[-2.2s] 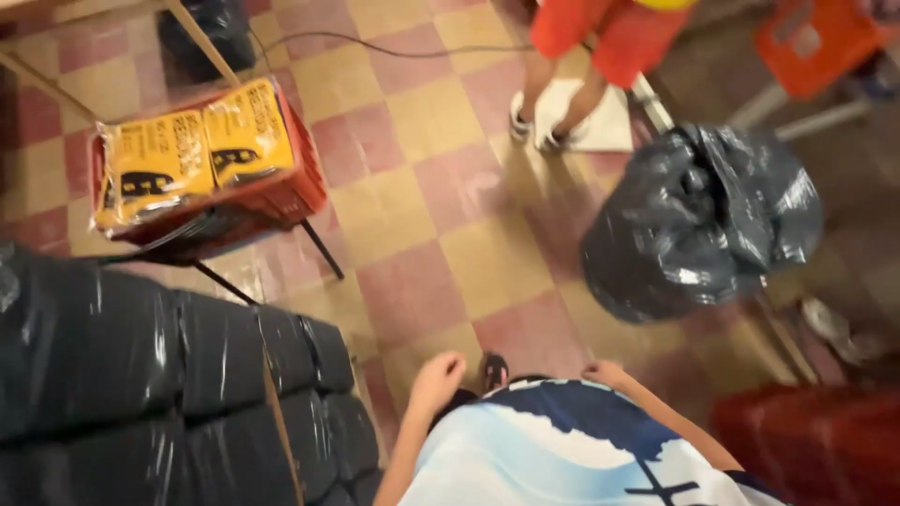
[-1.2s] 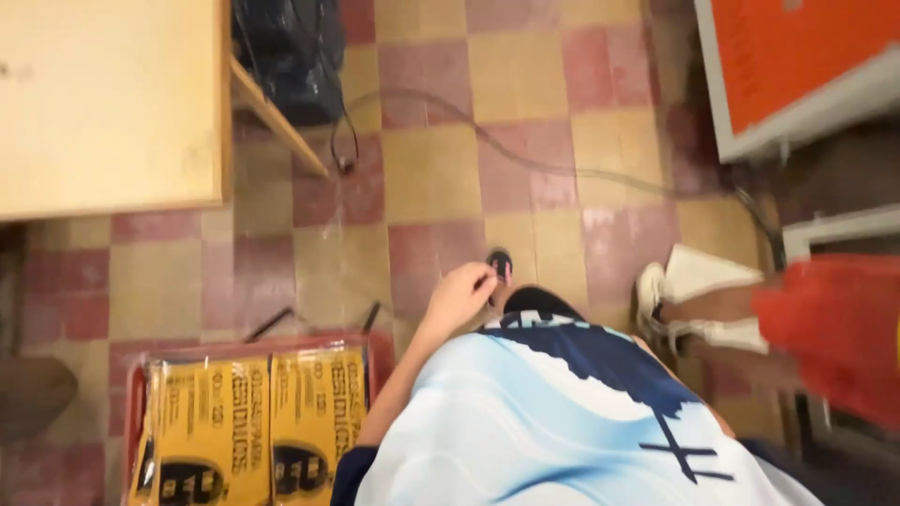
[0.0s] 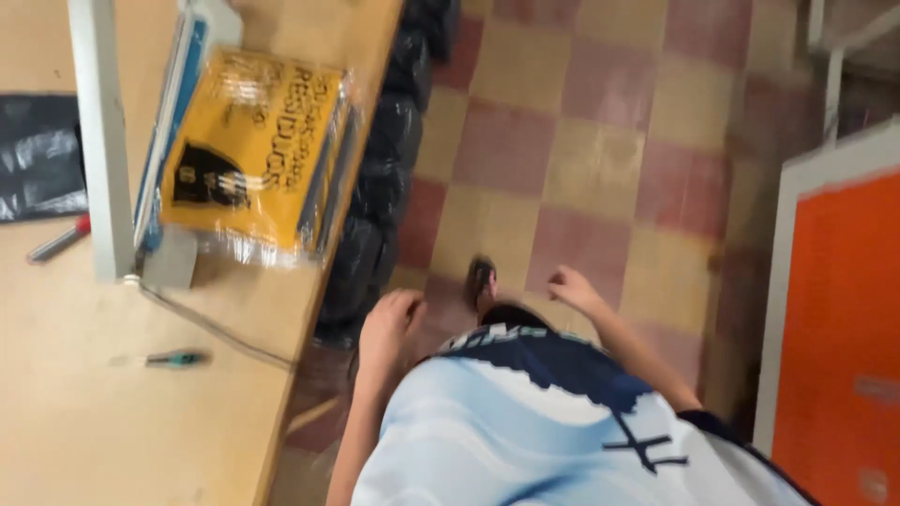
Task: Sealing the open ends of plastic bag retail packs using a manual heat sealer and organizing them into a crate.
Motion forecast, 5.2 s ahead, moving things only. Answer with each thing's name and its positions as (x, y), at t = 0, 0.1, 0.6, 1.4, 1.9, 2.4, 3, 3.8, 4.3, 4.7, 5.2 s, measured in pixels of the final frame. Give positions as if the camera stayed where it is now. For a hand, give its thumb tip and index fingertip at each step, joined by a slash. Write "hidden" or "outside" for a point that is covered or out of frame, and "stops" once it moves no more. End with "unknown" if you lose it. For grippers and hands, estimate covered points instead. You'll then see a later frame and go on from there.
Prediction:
yellow pack of garbage bags: hidden hidden outside outside outside outside outside (249, 113) (288, 157) (280, 146) (285, 134)
left hand: (428, 317)/(423, 314) (422, 284)/(418, 282) (332, 152)/(329, 152) (333, 70)/(330, 78) (355, 61)/(351, 68) outside (260, 94)/(256, 99) (186, 171)/(189, 169) (177, 208)/(186, 213) (202, 210)/(206, 211) (190, 186)/(192, 183)
right hand: (550, 296)/(549, 291) (533, 233)/(533, 228) outside outside unknown

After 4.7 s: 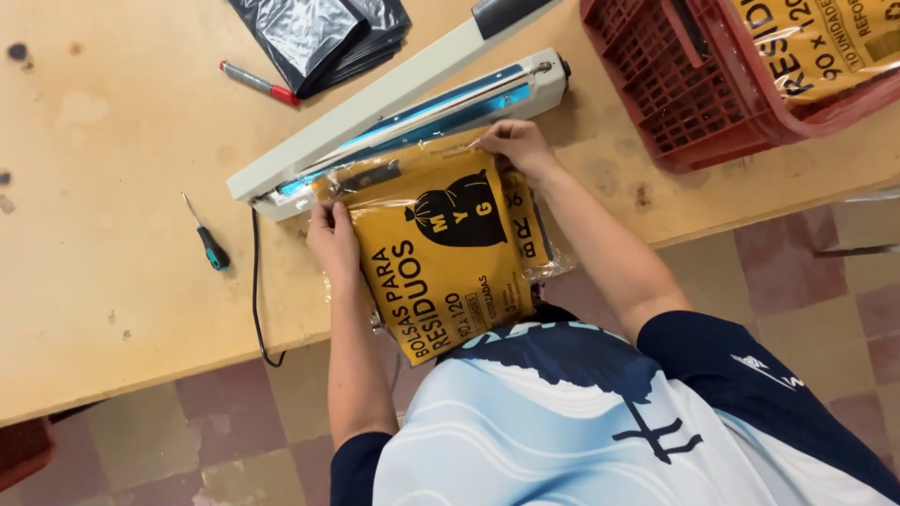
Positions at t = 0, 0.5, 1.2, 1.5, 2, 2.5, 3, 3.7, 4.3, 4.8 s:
white heat sealer with black-handled lever: (399, 110) (399, 110) (399, 110) (399, 110) (399, 110) (392, 119) (398, 136) stops
yellow pack of garbage bags: (436, 250) (452, 240) (424, 242) (424, 242) (425, 243) (428, 237) (423, 246) (407, 236) (407, 232) (427, 242)
left hand: (340, 205)/(343, 205) (352, 188)/(360, 179) (315, 187)/(330, 196) (316, 189)/(317, 195) (316, 195)/(317, 171) (312, 194)/(306, 189) (336, 210)/(315, 206) (369, 235)/(361, 246) (365, 240)/(361, 244) (372, 250)/(365, 245)
right hand: (477, 139)/(481, 143) (495, 123)/(501, 134) (461, 115)/(466, 124) (458, 106)/(465, 116) (459, 104)/(457, 105) (365, 63)/(395, 65) (387, 104)/(422, 97) (396, 100)/(428, 100) (397, 101)/(430, 102) (394, 86)/(423, 93)

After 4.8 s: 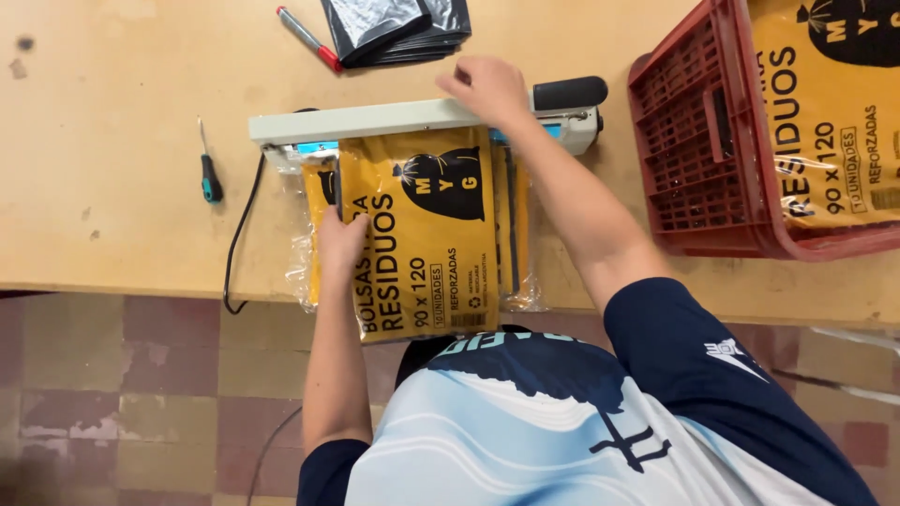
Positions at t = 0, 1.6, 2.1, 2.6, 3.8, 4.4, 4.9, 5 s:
yellow pack of garbage bags: (419, 232) hidden (111, 212) stops
yellow pack of garbage bags: (832, 112) hidden hidden outside (421, 242) (422, 242) (425, 262) (425, 261)

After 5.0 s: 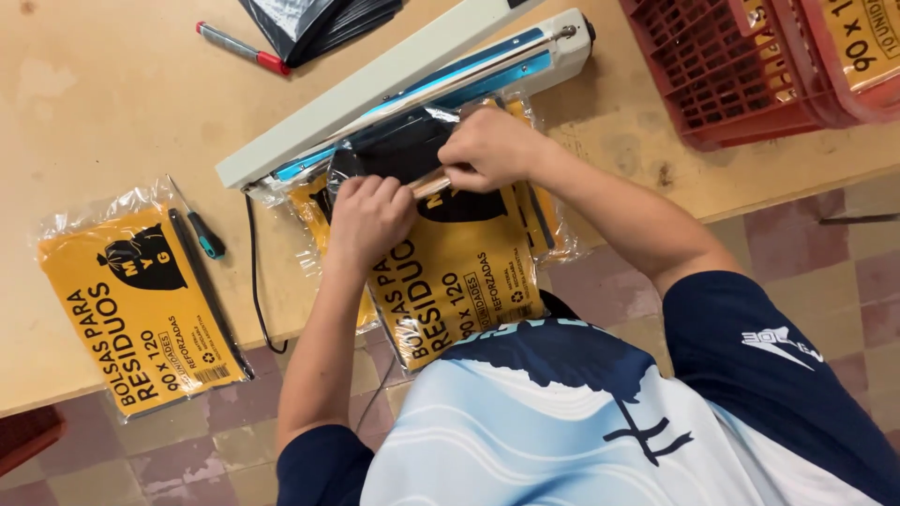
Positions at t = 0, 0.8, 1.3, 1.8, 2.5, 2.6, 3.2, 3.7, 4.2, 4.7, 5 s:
yellow pack of garbage bags: (447, 246) (434, 239) (434, 233) (435, 234) (432, 233) (433, 234) (432, 238) (436, 235) (441, 232) (434, 230) (428, 230)
left hand: (406, 189)/(399, 193) (401, 176)/(400, 183) (401, 181)/(402, 174) (419, 210)/(404, 196) (394, 229)/(374, 221) (393, 228)/(367, 216) (369, 190)/(338, 185) (338, 181)/(342, 195) (339, 168)/(342, 171) (320, 174)/(324, 170) (302, 167)/(304, 161)
right hand: (442, 160)/(453, 156) (420, 164)/(411, 156) (407, 159)/(429, 170) (436, 216)/(440, 180) (444, 213)/(438, 171) (445, 214)/(439, 170) (442, 190)/(446, 157) (459, 126)/(464, 126) (468, 111)/(477, 108) (475, 97)/(476, 103) (477, 93)/(477, 100)

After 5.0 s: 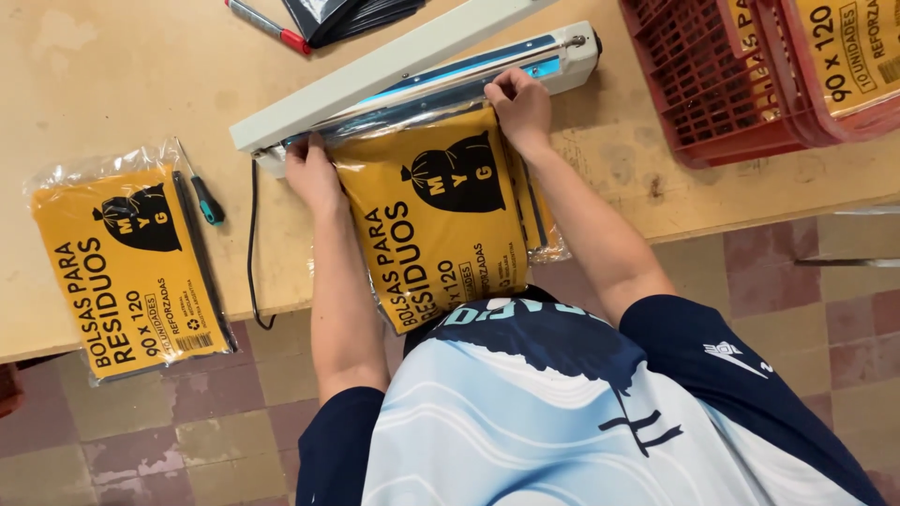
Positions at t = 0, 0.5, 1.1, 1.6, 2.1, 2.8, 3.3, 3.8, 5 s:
yellow pack of garbage bags: (430, 215) (429, 214) (432, 209) (429, 208) (430, 205) (437, 212) (434, 195) (431, 196) (432, 212)
left hand: (315, 139)/(318, 135) (304, 134)/(308, 130) (316, 145)/(310, 147) (314, 147)/(323, 132) (316, 142)/(310, 149) (333, 144)/(309, 133) (339, 134)/(339, 165) (344, 136)/(338, 165) (375, 171)/(353, 171)
right hand: (489, 89)/(488, 95) (488, 91)/(488, 99) (477, 66)/(482, 78) (475, 66)/(472, 68) (405, 5)/(427, 3) (420, 55)/(450, 62) (411, 59)/(465, 63) (408, 59)/(459, 65) (401, 31)/(427, 22)

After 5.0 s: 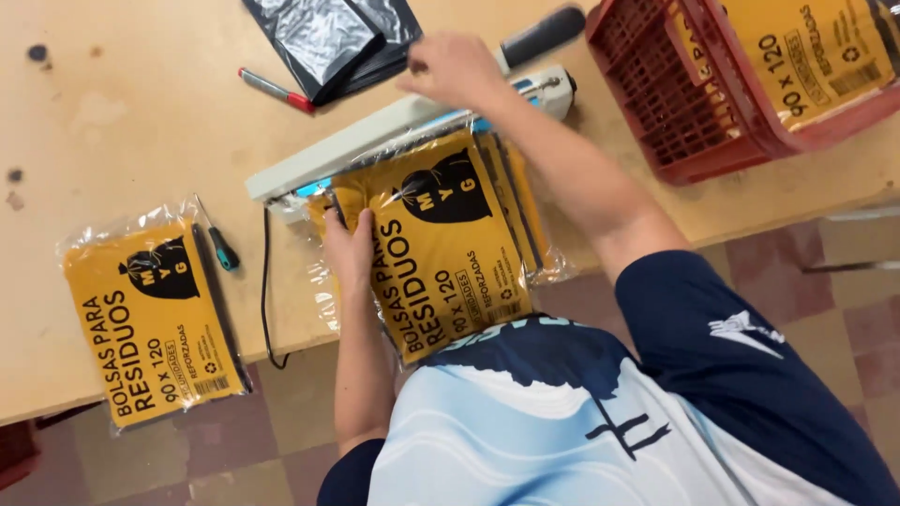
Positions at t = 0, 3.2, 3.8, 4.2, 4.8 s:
yellow pack of garbage bags: (433, 246) (146, 314) stops
yellow pack of garbage bags: (809, 56) outside (501, 208) (426, 252) (442, 255)
left hand: (378, 212)/(358, 214) (445, 263)/(452, 256) (410, 219)/(395, 197) (334, 197)/(342, 218) (350, 189)/(344, 188)
right hand: (395, 88)/(418, 79) outside (577, 183)/(611, 130) (456, 160)/(476, 155) (438, 156)/(441, 135)

